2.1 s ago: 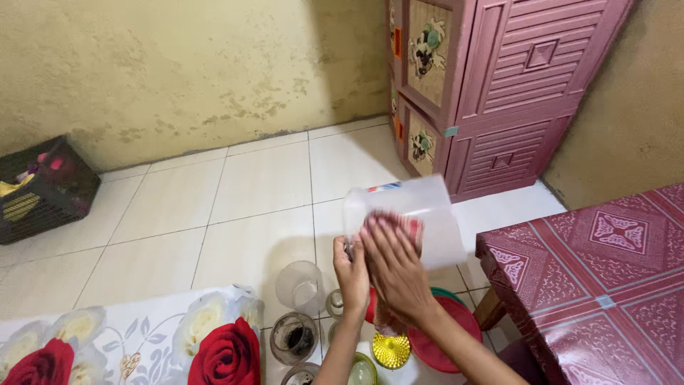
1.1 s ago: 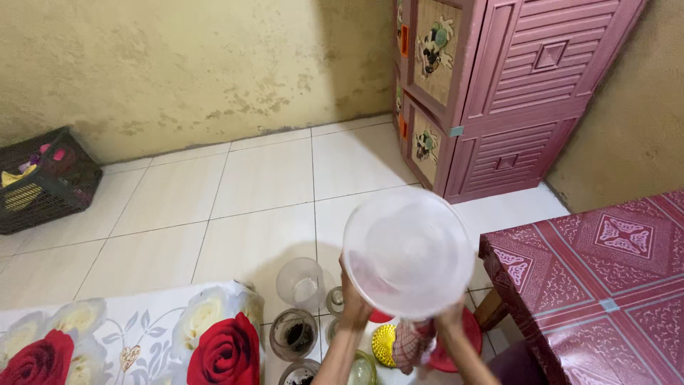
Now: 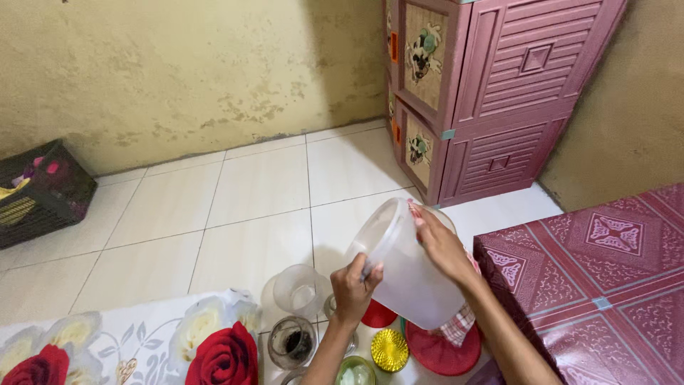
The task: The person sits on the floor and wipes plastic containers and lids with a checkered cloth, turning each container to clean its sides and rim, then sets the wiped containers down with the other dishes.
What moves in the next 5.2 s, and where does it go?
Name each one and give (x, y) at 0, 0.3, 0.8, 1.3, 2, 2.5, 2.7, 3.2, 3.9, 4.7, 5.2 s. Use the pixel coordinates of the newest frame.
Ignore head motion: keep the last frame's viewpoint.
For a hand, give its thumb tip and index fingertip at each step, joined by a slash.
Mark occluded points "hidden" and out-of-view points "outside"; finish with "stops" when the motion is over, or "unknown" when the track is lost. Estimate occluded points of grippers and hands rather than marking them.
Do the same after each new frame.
large translucent plastic container with sticker: (411, 265) (410, 253) (405, 253) (409, 272) (404, 225) (386, 246) (386, 243) (404, 254) (368, 214) (346, 219) (352, 230)
red and white checkered cloth: (460, 315) (442, 269) (443, 271) (463, 323) (402, 262) (423, 287) (418, 295) (446, 310) (430, 349) (431, 356) (430, 359)
left hand: (385, 262)/(365, 268) (368, 247)/(361, 260) (365, 249)/(354, 263) (337, 249)/(339, 269) (373, 252)/(370, 241) (349, 256)/(357, 256) (338, 254)/(352, 255) (351, 266)/(367, 260) (339, 226)/(344, 229) (354, 233)/(360, 226) (361, 246)/(367, 240)
right hand: (421, 220)/(416, 207) (378, 296)/(371, 259) (373, 273)/(381, 235) (444, 222)/(425, 226) (396, 254)/(393, 223) (442, 214)/(432, 203) (443, 245)/(448, 219) (461, 251)/(445, 257) (433, 294)/(434, 284) (426, 321)/(419, 311) (426, 330)/(426, 315)

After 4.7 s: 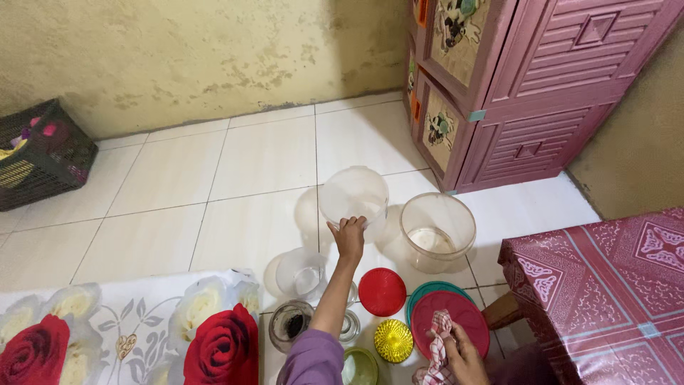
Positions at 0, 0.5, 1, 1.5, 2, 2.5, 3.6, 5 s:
large translucent plastic container with sticker: (355, 203) (361, 216) stops
red and white checkered cloth: (436, 351) (435, 353) (434, 356) (432, 359) (432, 361) (406, 305) (396, 342) (436, 316)
small translucent plastic container: (300, 274) (300, 274) (300, 274) (302, 271) (304, 269) (384, 282) (399, 281) (403, 288)
left hand: (363, 218)/(369, 210) (370, 231)/(375, 225) (380, 240)/(373, 209) (336, 273)/(326, 264) (297, 250)/(292, 242) (368, 302)/(364, 284) (380, 306)/(369, 282) (390, 294)/(392, 278)
right hand: (434, 315)/(427, 303) (433, 324)/(433, 307) (433, 327)/(428, 311) (432, 330)/(426, 311) (439, 330)/(434, 312) (395, 316)/(394, 300) (397, 302)/(393, 266) (462, 253)/(473, 244)

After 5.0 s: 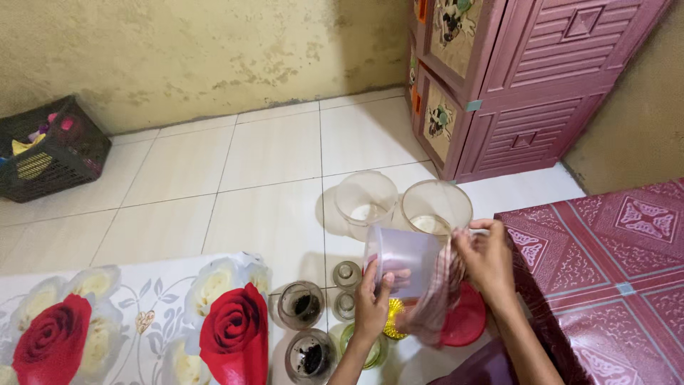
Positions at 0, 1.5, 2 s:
red and white checkered cloth: (436, 294) (423, 281) (426, 298)
small translucent plastic container: (404, 263) (398, 253) (410, 244)
left hand: (392, 272)/(394, 259) (381, 255)/(383, 245) (375, 256)/(379, 244)
right hand: (460, 234)/(471, 226) (437, 248)/(435, 225) (454, 241)/(467, 219)

